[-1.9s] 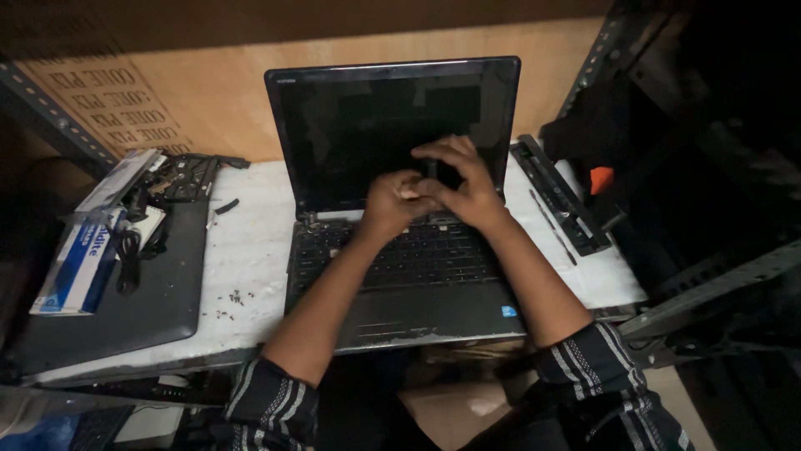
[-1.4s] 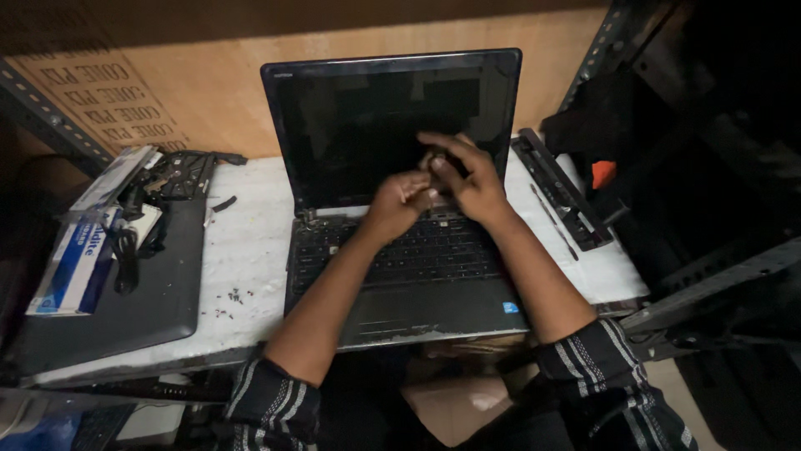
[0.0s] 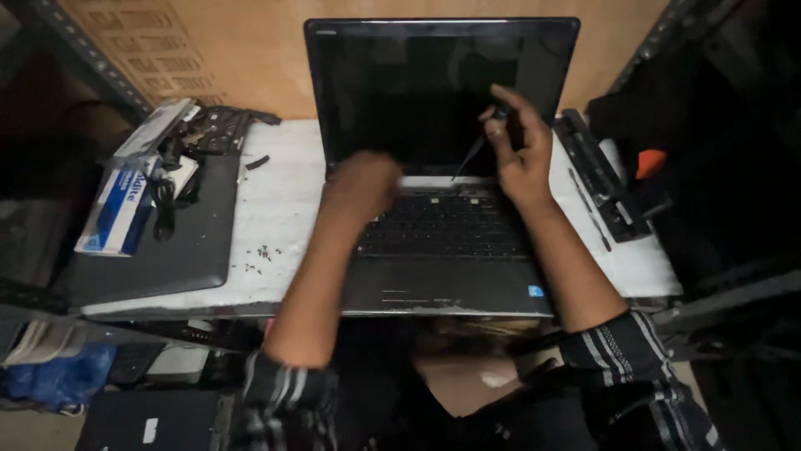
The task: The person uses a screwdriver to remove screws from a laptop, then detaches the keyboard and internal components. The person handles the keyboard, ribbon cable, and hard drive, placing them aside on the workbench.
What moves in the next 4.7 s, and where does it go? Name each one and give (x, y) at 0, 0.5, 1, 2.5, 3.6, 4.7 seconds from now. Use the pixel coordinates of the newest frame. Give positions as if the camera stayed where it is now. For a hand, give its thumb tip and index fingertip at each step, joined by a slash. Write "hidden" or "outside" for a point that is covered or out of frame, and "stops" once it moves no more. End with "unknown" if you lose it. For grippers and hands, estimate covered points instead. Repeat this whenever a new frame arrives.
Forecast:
black-handled screwdriver: (479, 142) (430, 155) (395, 156) (398, 154) (390, 150) (395, 143)
left hand: (382, 191)/(388, 187) (259, 240)/(258, 237) (272, 237)/(271, 211) (394, 168)/(405, 159) (397, 177)/(398, 161) (381, 187)/(390, 154)
right hand: (485, 123)/(491, 92) (431, 148)/(429, 118) (395, 146)/(389, 116) (390, 153)/(386, 120) (385, 162)/(379, 127) (395, 152)/(387, 115)

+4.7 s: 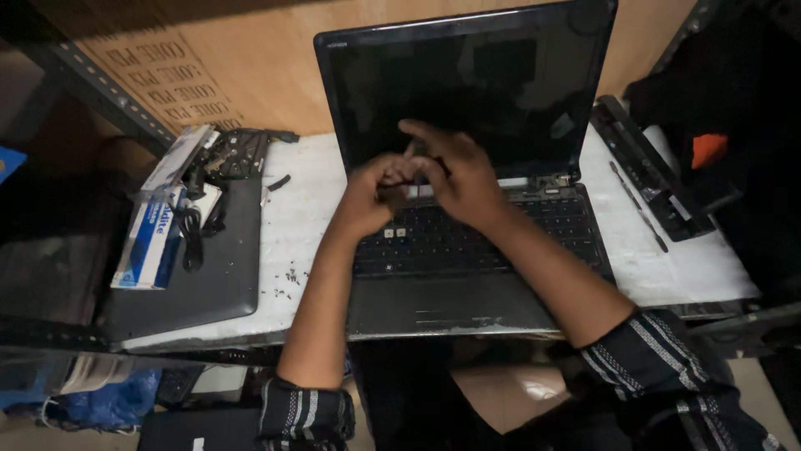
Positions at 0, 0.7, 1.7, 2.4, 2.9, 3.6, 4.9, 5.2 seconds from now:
black-handled screwdriver: (416, 153) (426, 152) (496, 131) (638, 154) (627, 152) (608, 173) (686, 173) hidden
black laptop keyboard: (468, 237) (468, 237) (468, 237) (468, 237) (462, 238) (463, 235) (673, 90) (724, 73)
left hand: (404, 197)/(411, 163) (393, 199)/(405, 183) (405, 249)/(399, 222) (445, 238)/(425, 214) (443, 224)/(428, 202) (462, 208)/(439, 202) (281, 167)/(297, 159) (276, 172)/(296, 163)
right hand: (416, 161)/(405, 124) (433, 141)/(435, 101) (502, 101)/(505, 69) (648, 115)/(644, 96) (636, 115)/(632, 94) (590, 140)/(575, 129) (752, 111)/(756, 83) (796, 118)/(788, 98)

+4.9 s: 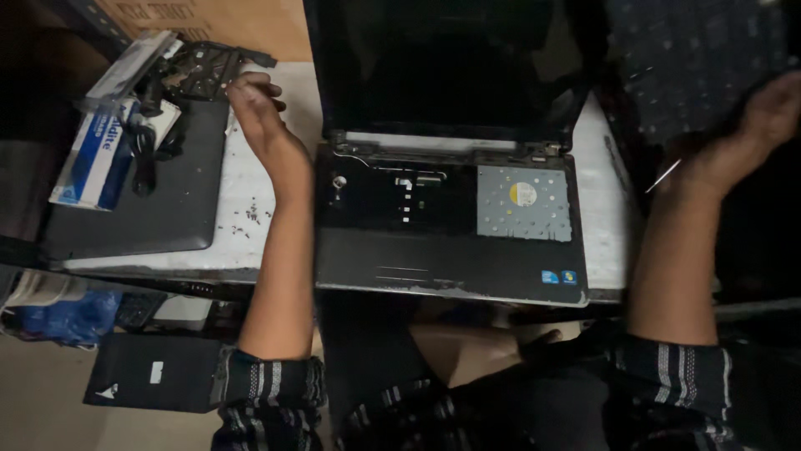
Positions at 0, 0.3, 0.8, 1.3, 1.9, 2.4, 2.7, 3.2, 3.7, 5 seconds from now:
black-handled screwdriver: (686, 158) hidden hidden hidden hidden (655, 167) (608, 62) (635, 101) (630, 102) (516, 149)
black laptop keyboard: (695, 63) (754, 50) outside outside (675, 134) (697, 151) stops
left hand: (251, 87)/(272, 81) (245, 93)/(271, 87) (250, 94)/(278, 91) (259, 92)/(289, 91) (254, 89)/(296, 92) (330, 96)/(339, 101) (403, 169)/(401, 144) (410, 180)/(416, 151) (412, 185)/(412, 153) (424, 152)/(436, 151)
right hand: (772, 97)/(783, 67) outside outside outside (703, 212)/outside (651, 140)/(722, 83) (579, 81)/(663, 14) (636, 50)/(656, 42) (635, 48)/(652, 41) (494, 159)/(501, 149)

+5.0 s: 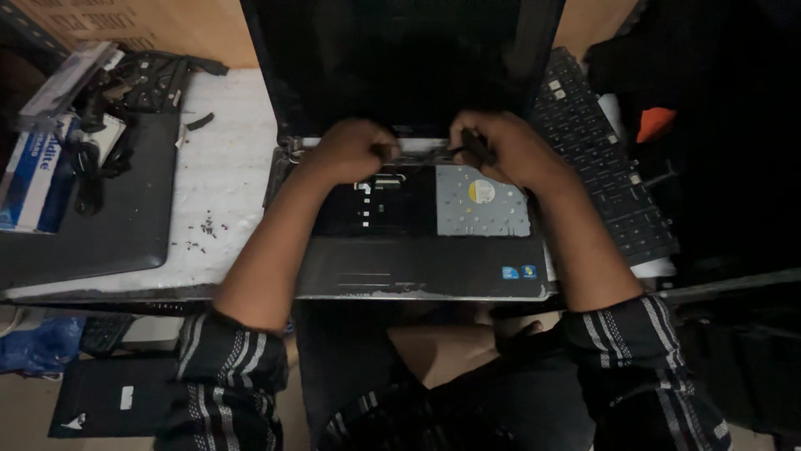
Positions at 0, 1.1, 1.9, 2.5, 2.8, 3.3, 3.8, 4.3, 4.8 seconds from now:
black-handled screwdriver: (473, 147) (540, 120) (518, 131) (508, 127) (504, 131) (503, 118) (506, 112) (514, 104) (521, 116)
left hand: (386, 154)/(398, 153) (411, 166)/(420, 142) (455, 192)/(446, 157) (453, 189)/(449, 157) (452, 182)/(449, 158) (453, 175)/(447, 158) (457, 185)/(450, 155) (459, 184)/(464, 157) (460, 174)/(478, 154)
right hand: (453, 158)/(459, 148) (522, 129)/(522, 131) (515, 153)/(511, 141) (498, 147)/(501, 149) (509, 153)/(531, 130) (502, 139)/(517, 135) (502, 134)/(523, 135) (506, 131)/(515, 136) (513, 140)/(513, 143)

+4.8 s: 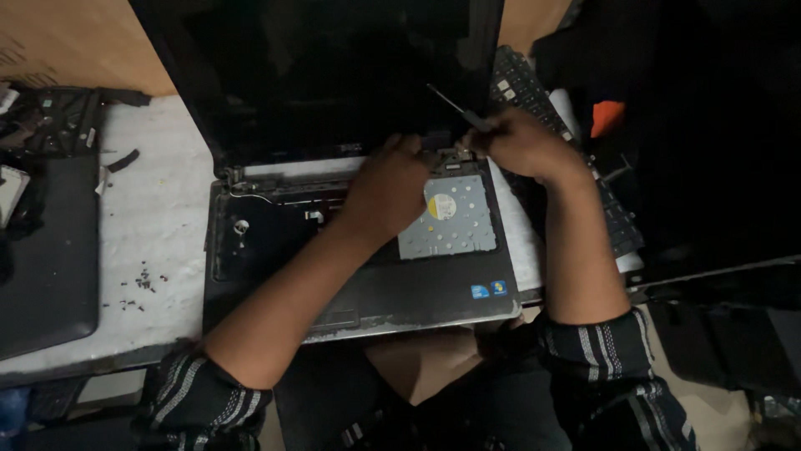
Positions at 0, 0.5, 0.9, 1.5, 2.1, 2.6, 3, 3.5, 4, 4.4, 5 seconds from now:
black-handled screwdriver: (472, 118) (441, 152) (437, 140) (444, 139) (288, 225) (271, 202) (258, 185) (245, 166) (251, 163) (251, 157) (271, 127)
left hand: (417, 184)/(433, 162) (210, 176)/(249, 148) (185, 191)/(205, 167) (201, 198)/(226, 168) (169, 182)/(183, 155) (222, 180)/(232, 154) (227, 174)/(239, 154) (236, 167)/(240, 152) (224, 176)/(230, 155) (203, 177)/(216, 167) (219, 178)/(224, 170)
right hand: (467, 143)/(468, 145) (459, 174)/(451, 149) (460, 167)/(474, 149) (464, 159)/(481, 141) (301, 213)/(260, 181) (267, 193)/(256, 169) (256, 182)/(262, 177) (266, 180)/(272, 178) (264, 173)/(266, 168) (250, 173)/(274, 184) (269, 153)/(263, 153)

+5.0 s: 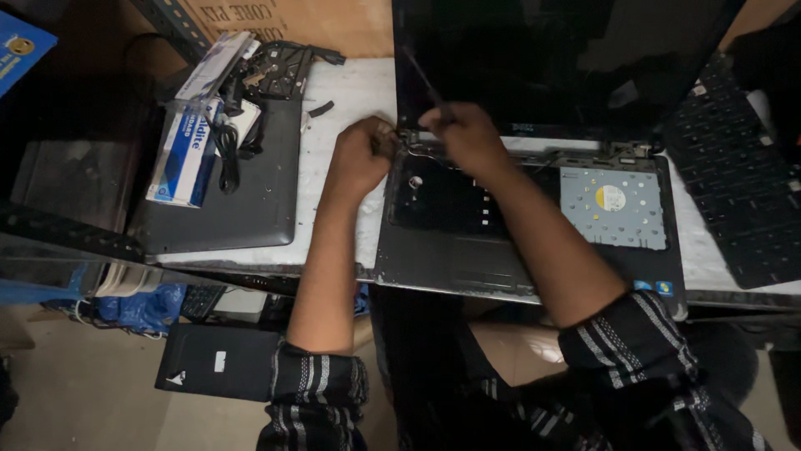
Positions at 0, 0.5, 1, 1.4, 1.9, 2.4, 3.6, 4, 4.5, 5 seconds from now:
black-handled screwdriver: (437, 100) (499, 97) (628, 112) (605, 141) (711, 127) (663, 194) (618, 254) (625, 259) (676, 254) (576, 168)
left hand: (386, 140)/(390, 133) (404, 158)/(415, 146) (406, 175)/(412, 156) (398, 179)/(409, 158) (394, 168)/(407, 157) (353, 195)/(343, 173) (415, 278)/(367, 246) (409, 282)/(365, 260) (356, 258)/(351, 269) (390, 202)/(387, 188)
right hand: (430, 123)/(422, 124) (503, 106)/(504, 108) (624, 121)/(626, 109) (613, 154)/(629, 139) (737, 158)/(738, 148) (630, 261)/(646, 204) (585, 308)/(609, 252) (593, 312)/(614, 265) (648, 260)/(663, 222) (564, 188)/(602, 117)

